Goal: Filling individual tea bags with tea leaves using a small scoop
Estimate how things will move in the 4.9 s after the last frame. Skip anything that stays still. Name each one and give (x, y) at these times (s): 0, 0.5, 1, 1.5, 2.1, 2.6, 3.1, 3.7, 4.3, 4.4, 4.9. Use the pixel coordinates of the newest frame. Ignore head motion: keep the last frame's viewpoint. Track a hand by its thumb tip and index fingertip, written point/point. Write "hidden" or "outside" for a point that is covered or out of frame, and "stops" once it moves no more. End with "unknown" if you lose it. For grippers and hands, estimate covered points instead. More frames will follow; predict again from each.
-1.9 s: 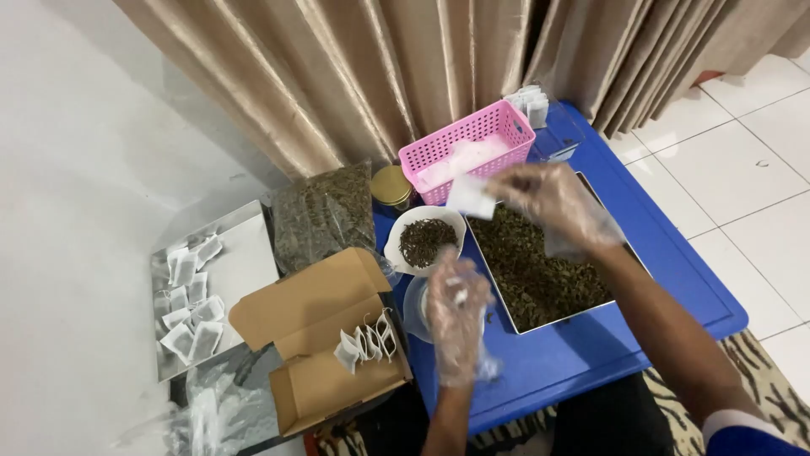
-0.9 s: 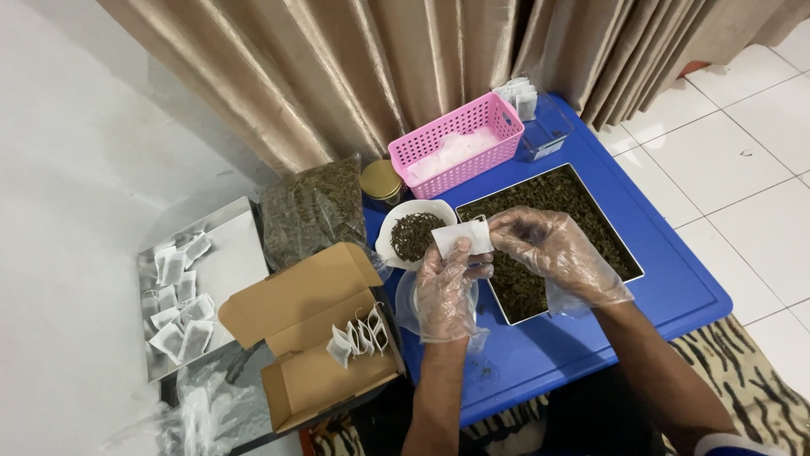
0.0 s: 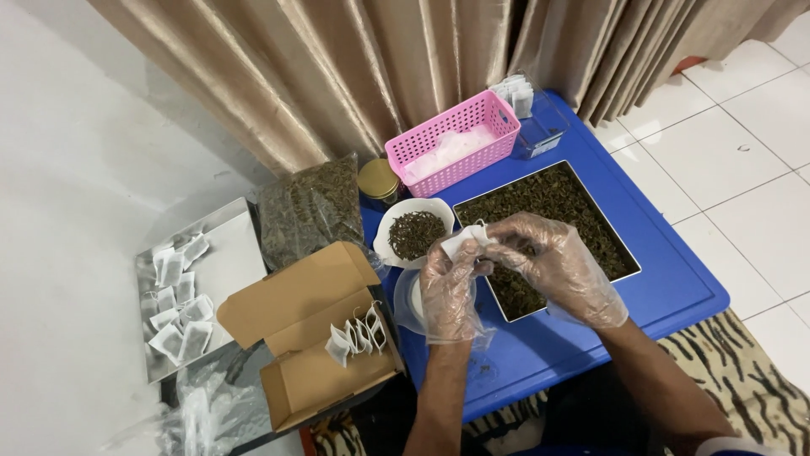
white paper tea bag: (466, 241) (479, 249) (483, 240) (479, 249) (482, 255) (473, 254) (474, 279) (477, 283) (476, 276) (477, 277) (485, 270)
left hand: (474, 243)/(464, 238) (484, 247)/(478, 243) (472, 245)/(459, 233) (483, 258)/(474, 251) (481, 259)/(473, 259) (464, 257)/(459, 257) (463, 286)/(458, 280) (464, 291)/(461, 285) (466, 285)/(464, 280) (466, 285)/(465, 279) (474, 278)/(472, 274)
right hand: (482, 247)/(482, 236) (485, 266)/(482, 265) (507, 254)/(491, 252) (506, 263)/(490, 261) (524, 258)/(508, 249) (494, 251)/(495, 239) (536, 228)/(524, 201) (536, 217)/(527, 209) (535, 216)/(525, 203) (532, 220)/(523, 208) (538, 220)/(533, 208)

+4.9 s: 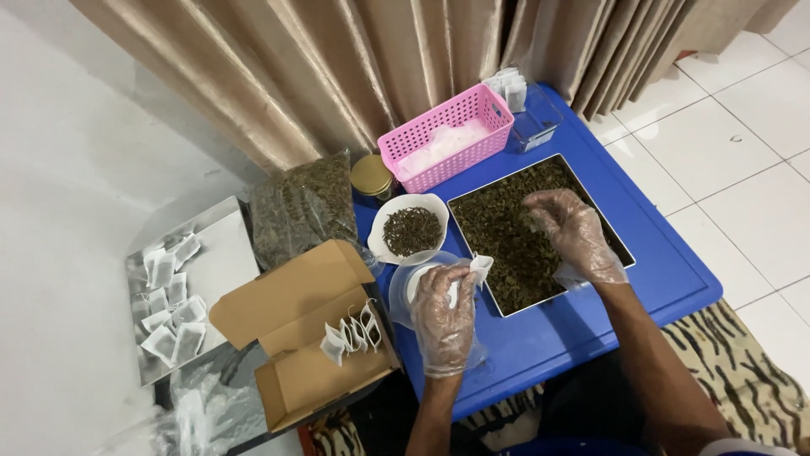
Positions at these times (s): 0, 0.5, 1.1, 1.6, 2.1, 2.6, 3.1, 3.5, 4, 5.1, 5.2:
left hand: (469, 275)/(467, 271) (471, 267)/(466, 266) (478, 256)/(470, 258) (479, 253)/(472, 256) (479, 258)/(473, 262) (479, 264)/(472, 253) (464, 253)/(465, 254) (462, 253)/(465, 253) (469, 252)/(460, 243) (485, 266)/(477, 258) (488, 265)/(479, 256)
right hand: (532, 215)/(528, 203) (508, 223)/(509, 210) (484, 242)/(482, 226) (473, 248)/(478, 234) (479, 241)/(468, 232) (488, 248)/(467, 246) (481, 255)/(475, 248) (483, 260)/(475, 254) (494, 257)/(486, 252) (511, 259)/(489, 247) (512, 259)/(493, 246)

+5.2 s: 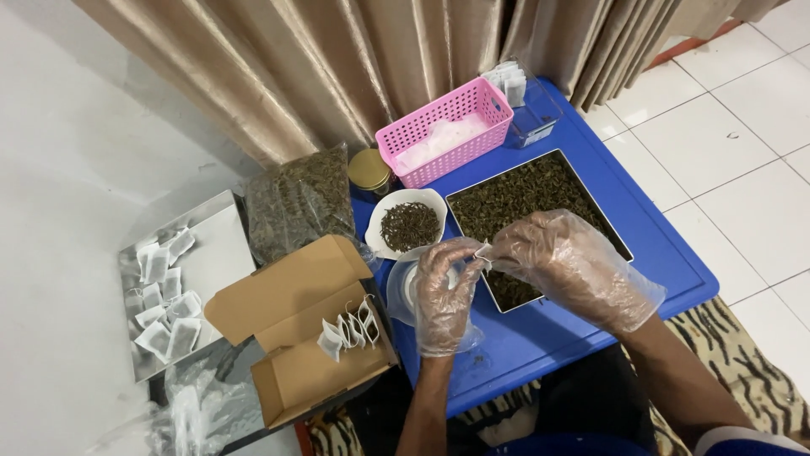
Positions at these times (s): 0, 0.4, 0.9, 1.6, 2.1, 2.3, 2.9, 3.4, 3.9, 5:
left hand: (489, 261)/(481, 252) (466, 255)/(459, 252) (462, 266)/(456, 267) (467, 263)/(461, 260) (474, 258)/(467, 255) (475, 250)/(469, 249) (479, 249)/(473, 252) (479, 251)/(475, 249) (496, 262)/(481, 249) (475, 251)/(478, 250)
right hand: (513, 255)/(494, 242) (505, 217)/(503, 206) (506, 208)/(505, 195) (517, 200)/(515, 190) (519, 201)/(520, 189) (508, 224)/(508, 210) (482, 243)/(475, 229) (487, 253)/(474, 239) (483, 264)/(477, 254) (486, 258)/(480, 239)

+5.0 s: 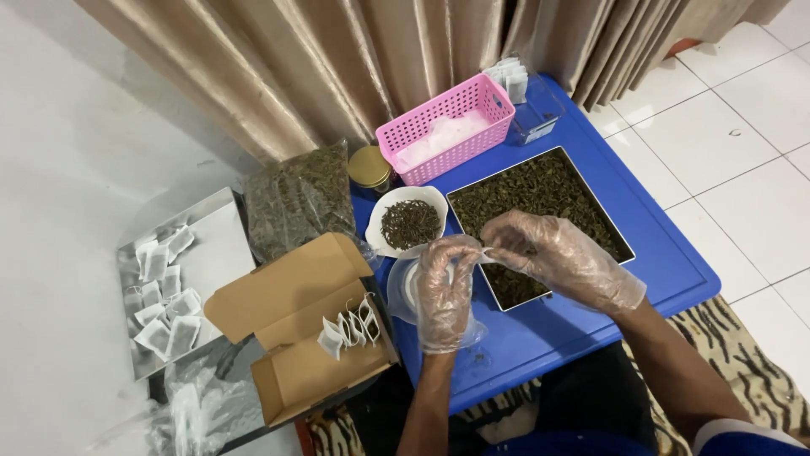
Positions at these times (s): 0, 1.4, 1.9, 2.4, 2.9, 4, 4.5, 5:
left hand: (476, 251)/(479, 249) (464, 254)/(462, 255) (469, 253)/(464, 252) (475, 251)/(470, 250) (482, 250)/(477, 251) (485, 253)/(477, 251) (483, 252)/(480, 250) (476, 254)/(475, 254)
right hand: (488, 258)/(482, 239) (529, 223)/(504, 217) (510, 215)/(506, 206) (490, 247)/(490, 240) (487, 251)/(483, 247) (489, 247)/(496, 237) (481, 246)/(489, 242) (481, 254)/(480, 246)

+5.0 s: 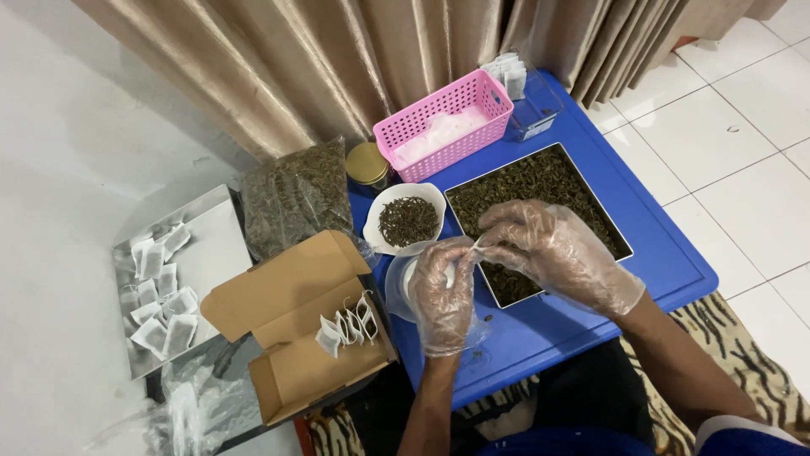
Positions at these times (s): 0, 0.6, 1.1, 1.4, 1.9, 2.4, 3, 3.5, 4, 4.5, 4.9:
white paper tea bag: (475, 251) (478, 239) (480, 242) (478, 244) (484, 244) (483, 242) (484, 240) (483, 242) (488, 247) (487, 243) (489, 231)
left hand: (474, 252)/(473, 251) (485, 253)/(467, 226) (485, 254)/(468, 226) (482, 255)/(467, 230) (472, 251)/(466, 240) (480, 247)/(465, 231) (480, 246)/(473, 242) (478, 243)/(473, 242) (481, 245)/(474, 243) (481, 244)/(476, 242) (466, 243)/(432, 221)
right hand: (479, 251)/(478, 243) (499, 236)/(497, 233) (497, 240)/(501, 245) (497, 252)/(500, 247) (496, 243)/(499, 241) (494, 242)/(493, 238) (479, 250)/(487, 235) (480, 251)/(482, 245) (490, 255)/(493, 250) (492, 255)/(489, 249) (503, 239)/(506, 235)

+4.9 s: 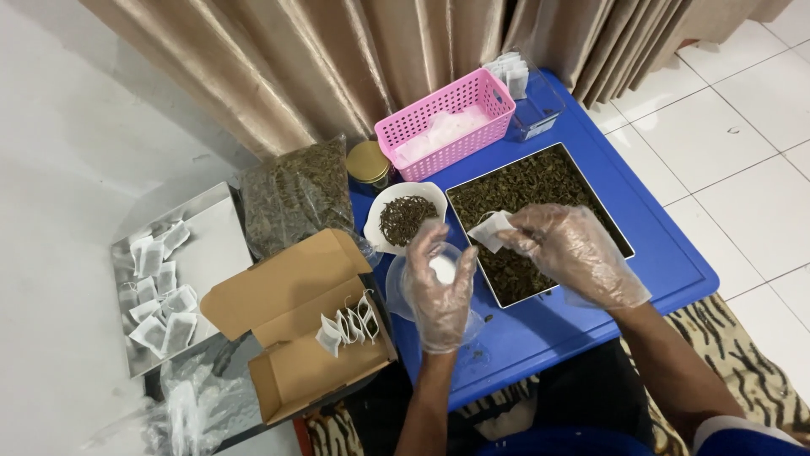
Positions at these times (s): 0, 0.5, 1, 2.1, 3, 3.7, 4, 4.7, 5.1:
white paper tea bag: (492, 231) (493, 237) (486, 246) (476, 249) (485, 247) (480, 238) (476, 222) (472, 207) (472, 205)
left hand: (470, 242)/(436, 221) (478, 243)/(471, 239) (474, 255)/(469, 248) (468, 256)/(467, 251) (476, 254)/(474, 247) (481, 242)/(476, 235) (480, 227)/(472, 213) (473, 214)/(466, 199) (472, 210)/(465, 196)
right hand: (507, 239)/(509, 235) (501, 245)/(501, 239) (502, 250)/(506, 239) (514, 215)/(517, 203) (497, 234)/(493, 225) (487, 240)/(492, 227) (492, 230)/(497, 211) (473, 215)/(493, 186) (476, 207)/(494, 183)

